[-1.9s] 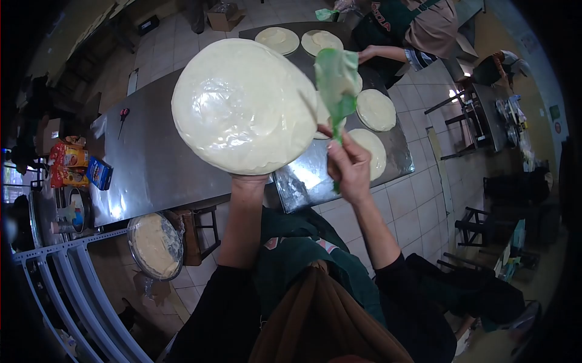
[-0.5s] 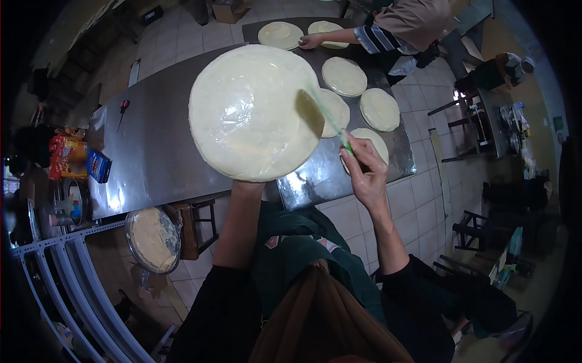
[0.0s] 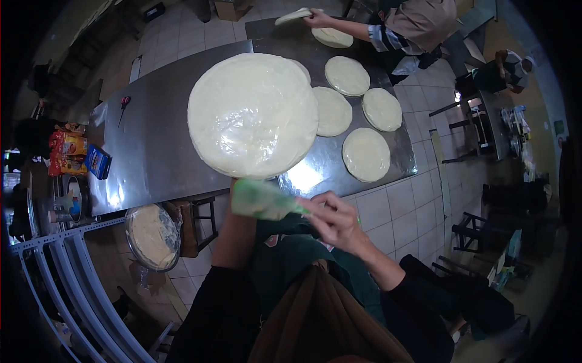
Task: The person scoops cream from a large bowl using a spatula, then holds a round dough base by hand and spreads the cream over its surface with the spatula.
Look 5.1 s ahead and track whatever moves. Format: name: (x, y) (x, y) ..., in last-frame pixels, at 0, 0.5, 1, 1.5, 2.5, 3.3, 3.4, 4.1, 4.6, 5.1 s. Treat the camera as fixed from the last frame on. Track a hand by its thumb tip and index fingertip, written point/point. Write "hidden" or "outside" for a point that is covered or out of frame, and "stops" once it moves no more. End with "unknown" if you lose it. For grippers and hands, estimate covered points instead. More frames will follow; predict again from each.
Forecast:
green spatula: (291, 207) (315, 152) (290, 182) (296, 189) (290, 211) (280, 202) (271, 217) (371, 210) (374, 213) (326, 111)
round dough base: hidden hidden hidden hidden hidden (240, 116) (240, 117) (307, 173) (309, 168) (309, 168)
right hand: (315, 207)/(308, 190) (307, 185)/(305, 164) (300, 200)/(298, 179) (316, 205)/(312, 188) (302, 216)/(299, 198) (298, 211)/(293, 197) (292, 220)/(285, 206) (367, 224)/(369, 211) (371, 222)/(371, 215) (331, 126)/(331, 116)

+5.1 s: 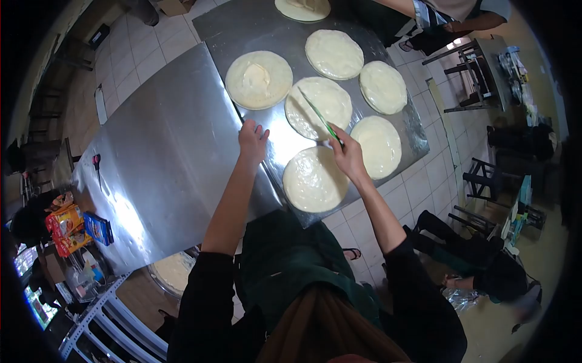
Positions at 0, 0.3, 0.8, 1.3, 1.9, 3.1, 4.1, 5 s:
green spatula: (324, 121) (289, 74) (297, 75) (259, 108) (265, 109) (353, 251) (362, 259) (400, 207)
round dough base: (259, 80) (251, 71) (251, 57) (246, 69) (265, 103) (352, 243) (355, 249) (359, 256)
left hand: (250, 120)/(251, 120) (245, 104)/(248, 107) (234, 81)/(248, 75) (235, 80)/(253, 74) (243, 118)/(263, 106) (297, 214)/(314, 184) (290, 225)/(312, 197) (273, 237)/(305, 203)
right hand: (333, 140)/(331, 125) (301, 90)/(298, 78) (304, 89)/(303, 79) (278, 119)/(275, 106) (299, 134)/(286, 115) (383, 257)/(375, 249) (389, 261)/(384, 256) (395, 237)/(398, 223)

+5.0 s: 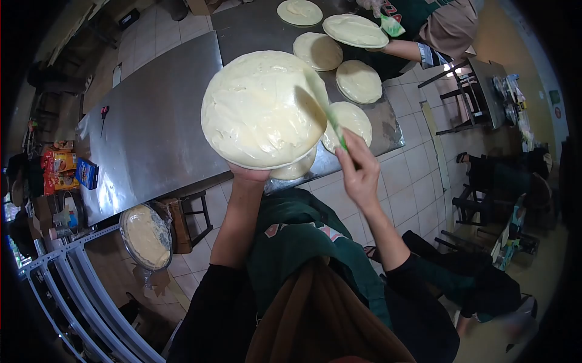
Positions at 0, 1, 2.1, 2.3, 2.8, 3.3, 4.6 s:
green spatula: (332, 120) (287, 184) (295, 181) (306, 144) (297, 180) (308, 166) (298, 166)
round dough base: (265, 110) (253, 102) hidden hidden hidden (247, 123) (256, 115)
right hand: (333, 157)/(331, 137) (307, 194)/(303, 175) (323, 190)/(315, 171) (330, 177)/(320, 154) (325, 198)/(317, 182) (319, 193)/(316, 174) (325, 186)/(318, 170)

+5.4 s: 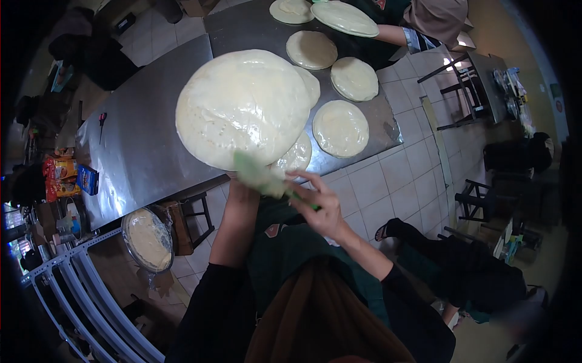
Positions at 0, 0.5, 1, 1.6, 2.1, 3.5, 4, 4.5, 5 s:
green spatula: (280, 188) (286, 176) (341, 179) (273, 190) (288, 177) (316, 106) (293, 121) (241, 157) (218, 239)
round dough base: (243, 110) (253, 114) (240, 118) hidden hidden (143, 242) (168, 202) (197, 154) (186, 167)
left hand: (219, 148)/(244, 118) (229, 146)/(253, 127) (217, 140)/(241, 118) unknown
right hand: (298, 195)/(293, 177) (307, 198)/(290, 196) (350, 201)/(340, 187) (306, 202)/(292, 184) (306, 195)/(301, 177) (322, 121)/(323, 111) (300, 132)/(295, 127) (272, 181)/(256, 162) (250, 233)/(225, 224)

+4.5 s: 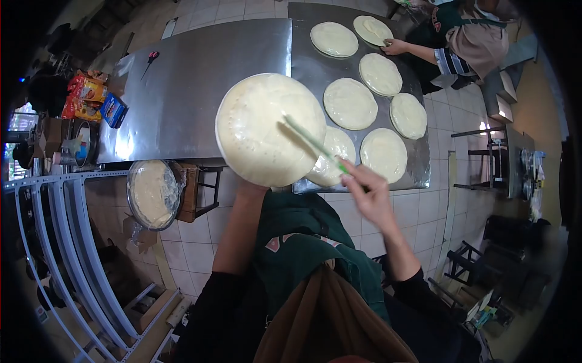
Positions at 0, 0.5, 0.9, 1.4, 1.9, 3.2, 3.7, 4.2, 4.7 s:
green spatula: (324, 152) (268, 221) (222, 145) (156, 220) (160, 222) (111, 221) (140, 202) (156, 215) (164, 212)
round dough base: (271, 130) (258, 137) (185, 195) (168, 268) (167, 272) (124, 221) hidden hidden hidden
left hand: (233, 146)/(255, 125) (236, 155)/(251, 131) (172, 212)/(177, 191) (165, 289)/(165, 274) (166, 293)/(163, 279) (120, 241)/(122, 223) unknown
right hand: (344, 184)/(338, 161) (304, 225)/(286, 209) (229, 164)/(226, 160) (162, 218)/(160, 216) (162, 221)/(162, 219) (123, 219)/(110, 221) (146, 199)/(144, 197) (160, 214)/(161, 213) (165, 207)/(166, 207)

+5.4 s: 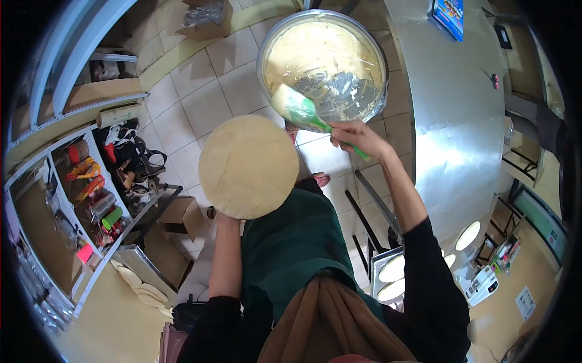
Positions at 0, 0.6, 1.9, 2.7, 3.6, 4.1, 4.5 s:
green spatula: (316, 122) (411, 266) (473, 305) (403, 327) (463, 313) (443, 318) (435, 323)
round dough base: hidden (392, 201) (463, 280) hidden (465, 295) (459, 291) (454, 299)
right hand: (334, 133)/(323, 126) (413, 284)/(427, 278) (452, 316)/(462, 305) (402, 326)/(416, 329) (443, 321)/(454, 309) (420, 327)/(433, 329) (425, 330)/(437, 329)

